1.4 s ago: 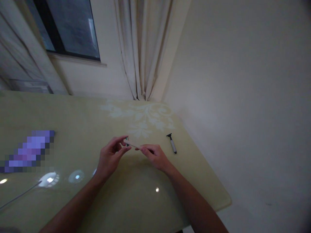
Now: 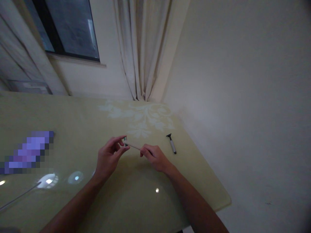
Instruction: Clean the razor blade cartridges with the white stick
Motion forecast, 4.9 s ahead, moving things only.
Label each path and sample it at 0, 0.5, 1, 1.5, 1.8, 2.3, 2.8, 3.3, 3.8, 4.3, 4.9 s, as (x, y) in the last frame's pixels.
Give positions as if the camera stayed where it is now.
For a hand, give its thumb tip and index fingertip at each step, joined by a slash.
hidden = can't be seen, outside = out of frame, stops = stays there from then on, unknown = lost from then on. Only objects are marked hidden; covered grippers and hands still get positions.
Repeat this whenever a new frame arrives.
white stick with small brush tip: (136, 148) (136, 146) (135, 148) (137, 145) (138, 144) (137, 145) (140, 142) (139, 144) (142, 142) (139, 146) (140, 146)
right hand: (142, 148)/(142, 157) (142, 149)/(148, 157) (141, 150)/(148, 159) (142, 149)/(148, 158) (142, 148)/(148, 157) (143, 147)/(149, 156) (145, 146)/(150, 155) (144, 146)/(143, 152) stops

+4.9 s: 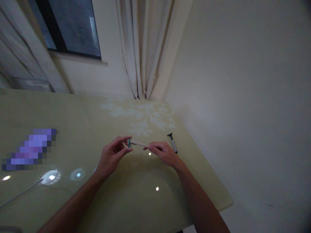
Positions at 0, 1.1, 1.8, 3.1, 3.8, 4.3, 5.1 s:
left hand: (132, 147)/(132, 138) (132, 147)/(130, 137) (132, 147)/(129, 137) (132, 146)/(130, 136) (132, 145)/(130, 136) (132, 145)/(130, 136) (130, 145)/(126, 135)

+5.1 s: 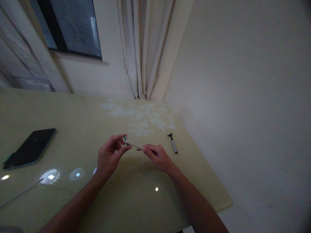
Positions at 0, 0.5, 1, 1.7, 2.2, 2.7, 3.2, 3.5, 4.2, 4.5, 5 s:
white stick with small brush tip: (137, 147) (137, 147) (139, 143) (140, 142) (137, 144) (139, 143) (141, 142) (139, 144) (137, 141) (136, 143) (142, 139)
left hand: (130, 145)/(126, 135) (130, 146)/(125, 135) (130, 146)/(126, 135) (131, 146)/(129, 136) (131, 147)/(129, 135) (131, 146)/(129, 136) (131, 146)/(130, 135) (131, 145)/(128, 135) (129, 140)/(126, 132) (130, 139)/(128, 130) (131, 138)/(128, 130)
right hand: (143, 149)/(137, 150) (142, 149)/(137, 150) (144, 147)/(138, 148) (145, 145)/(138, 147) (143, 147)/(137, 148) (145, 145)/(139, 147) (145, 145)/(139, 147) (143, 147)/(139, 148) (142, 144)/(138, 146) (142, 143)/(136, 146) (144, 141)/(139, 143)

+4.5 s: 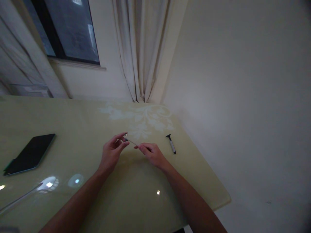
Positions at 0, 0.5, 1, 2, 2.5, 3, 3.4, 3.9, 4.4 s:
white stick with small brush tip: (135, 145) (140, 141) (139, 142) (139, 142) (138, 143) (135, 145) (137, 142) (141, 140) (136, 145)

